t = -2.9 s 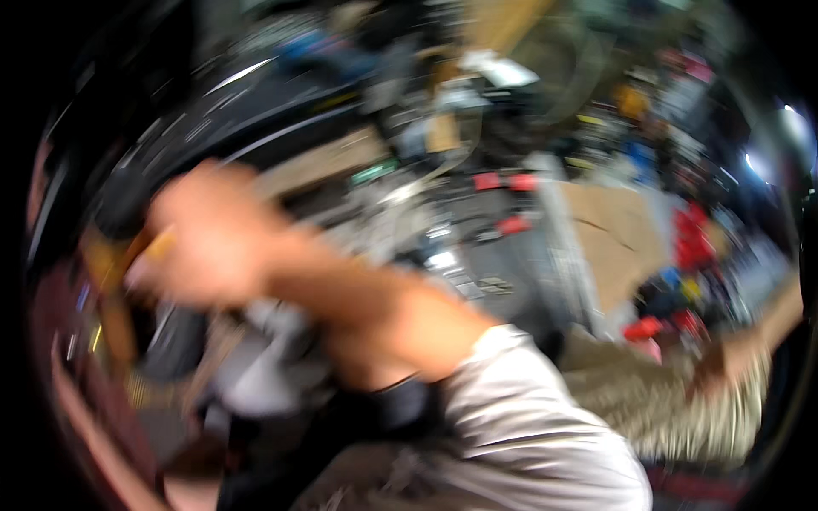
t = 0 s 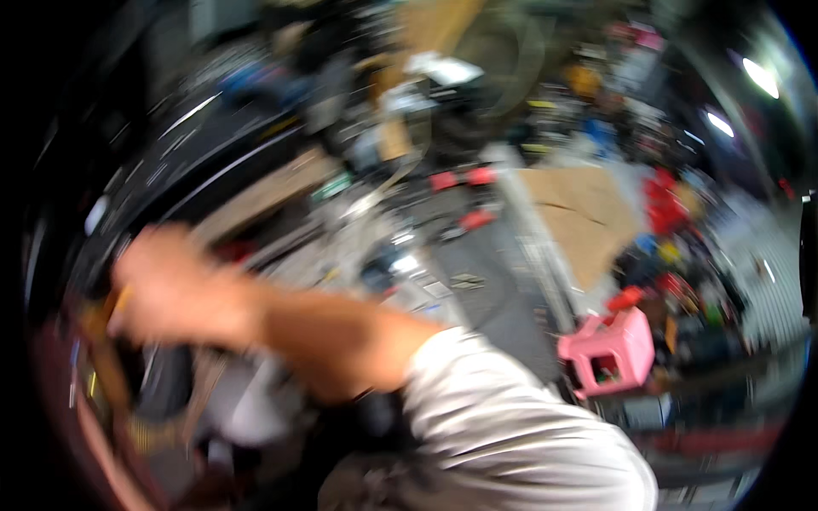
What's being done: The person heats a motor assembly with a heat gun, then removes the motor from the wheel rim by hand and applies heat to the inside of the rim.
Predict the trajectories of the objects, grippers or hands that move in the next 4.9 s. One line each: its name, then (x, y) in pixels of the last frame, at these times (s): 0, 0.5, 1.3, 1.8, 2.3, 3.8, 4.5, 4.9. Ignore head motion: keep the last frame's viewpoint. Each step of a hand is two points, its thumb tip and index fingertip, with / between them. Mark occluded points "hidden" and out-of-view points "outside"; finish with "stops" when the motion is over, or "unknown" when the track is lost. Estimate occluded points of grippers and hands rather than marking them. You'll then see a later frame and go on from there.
yellow heat gun: (112, 296) (102, 298) (112, 299) (114, 298) (114, 300) (110, 292) (117, 276) (115, 277)
right hand: (125, 335)/(144, 308) (123, 316)/(132, 289) (131, 317)/(149, 282) (134, 315)/(153, 280) (132, 316)/(148, 281) (122, 308)/(147, 278) (128, 292)/(160, 273) (127, 293)/(160, 275)

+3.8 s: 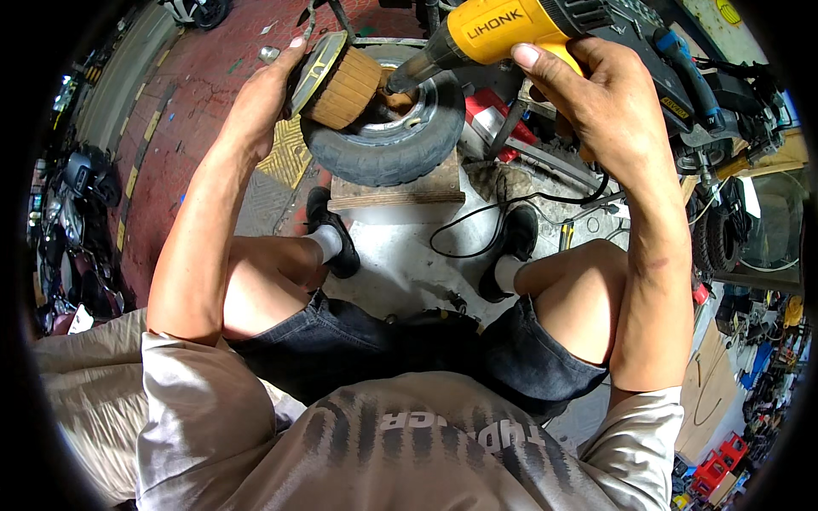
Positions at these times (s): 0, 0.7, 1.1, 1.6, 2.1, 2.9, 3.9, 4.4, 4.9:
yellow heat gun: (501, 28) (505, 29) (505, 28) (503, 29) (504, 27) (506, 27) (459, 44) (453, 49) (481, 37)
right hand: (519, 54)/(542, 70) (519, 53)/(542, 81) (518, 53)/(542, 82) (519, 54)/(542, 82) (517, 53)/(541, 83) (520, 53)/(545, 84) (486, 79)/(519, 67) (481, 84)/(510, 64) (509, 70)/(533, 56)

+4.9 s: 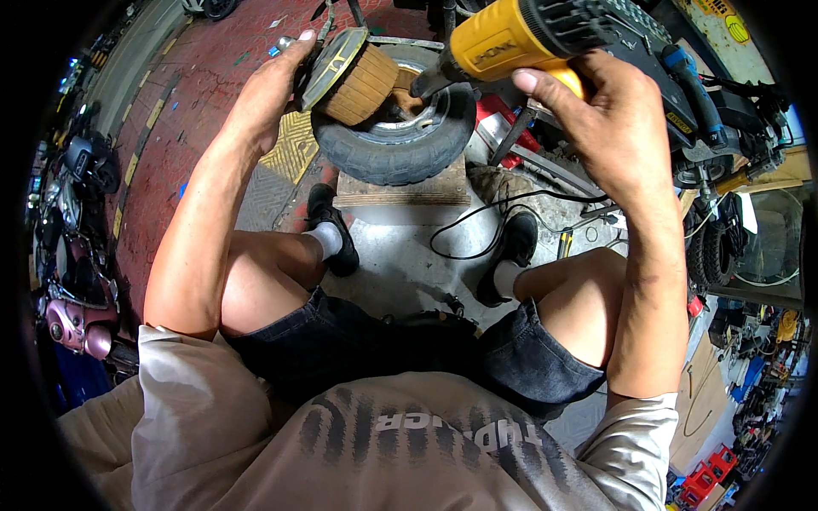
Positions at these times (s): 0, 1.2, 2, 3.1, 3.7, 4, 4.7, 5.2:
yellow heat gun: (498, 45) (593, 45) (544, 107) (624, 82) (582, 96) (598, 118) (528, 151) (525, 148)
brown cylindrical motor core with metal cover: (351, 79) (349, 78) (353, 78) (358, 77) (347, 74) (342, 77) (320, 79) (335, 82)
left hand: (309, 32)/(332, 56) (307, 24)/(322, 49) (320, 25)/(324, 54) (324, 24)/(328, 50) (309, 18)/(313, 41) (309, 16)/(320, 40) (293, 15)/(313, 37) (303, 25)/(328, 42)
right hand: (524, 78)/(546, 66) (613, 78)/(602, 98) (559, 176)/(578, 135) (640, 121)/(625, 118) (590, 122)/(580, 149) (600, 138)/(576, 154) (535, 165)/(506, 180) (531, 155)/(503, 176)

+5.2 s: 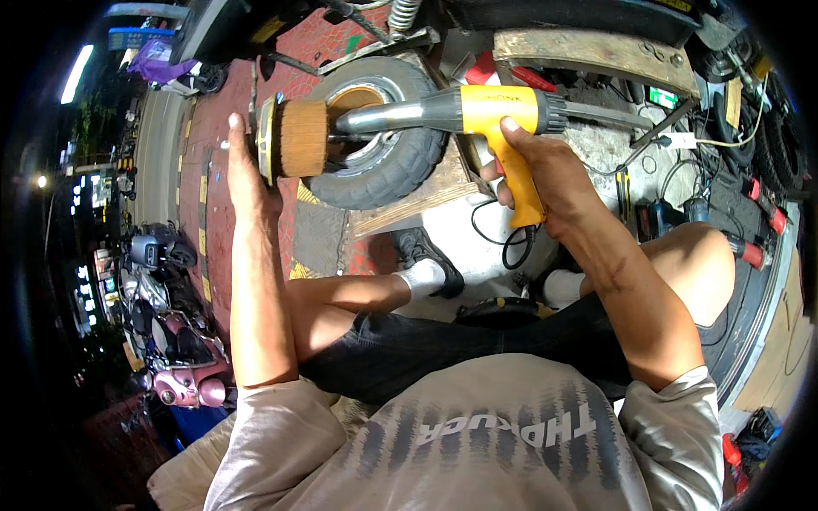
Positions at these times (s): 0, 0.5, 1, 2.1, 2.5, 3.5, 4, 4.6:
yellow heat gun: (498, 112) (502, 115) (512, 114) (521, 109) (491, 110) (489, 110) (497, 91) (498, 90)
left hand: (234, 116)/(272, 108) (251, 122)/(285, 115) (250, 134)/(261, 133) (249, 123)/(253, 120) (250, 125)/(257, 122) (250, 144)/(270, 143) (273, 175)/(266, 164) (313, 194)/(266, 178)
right hand: (504, 119)/(492, 152) (514, 124)/(500, 154) (523, 121)/(510, 152) (533, 118)/(517, 152) (500, 117)/(486, 147) (502, 114)/(487, 144) (509, 95)/(496, 126) (509, 91)/(497, 125)

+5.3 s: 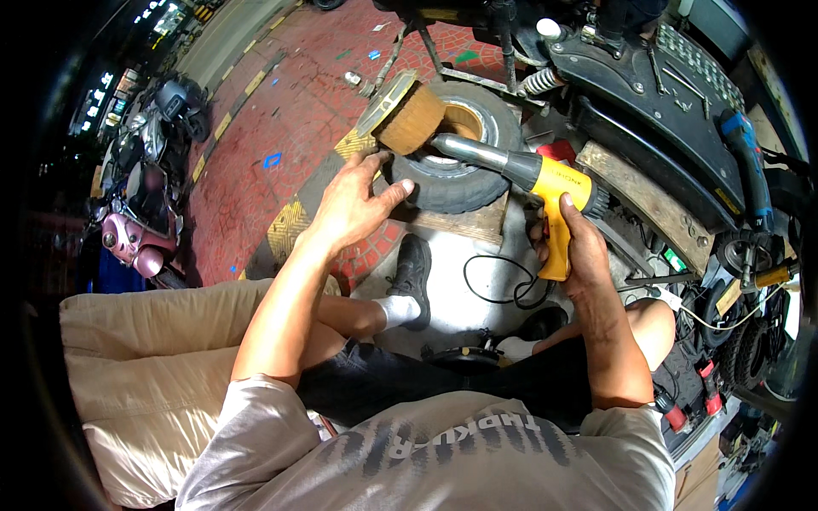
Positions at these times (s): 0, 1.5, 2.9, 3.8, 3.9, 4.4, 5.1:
left hand: (410, 185)/(382, 158) (403, 212)/(378, 169) (473, 260)/(470, 242) (479, 247)/(480, 231) (480, 247)/(481, 230) (487, 245)/(484, 228) (486, 246)/(487, 227)

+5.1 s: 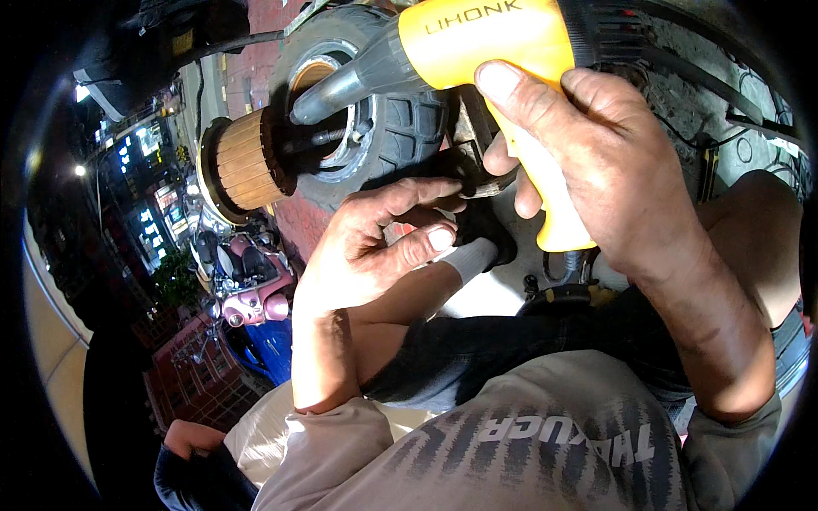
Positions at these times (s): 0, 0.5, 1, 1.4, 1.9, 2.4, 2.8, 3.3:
yellow heat gun: (486, 45) (485, 45) (487, 46) (486, 47) (489, 48) (493, 46) (491, 55) (455, 99)
right hand: (487, 119)/(499, 129) (490, 90)/(495, 128) (493, 83)/(495, 128) (493, 82)/(496, 128) (493, 80)/(498, 132) (497, 77)/(503, 135) (504, 90)/(506, 134) (489, 177)/(484, 146)

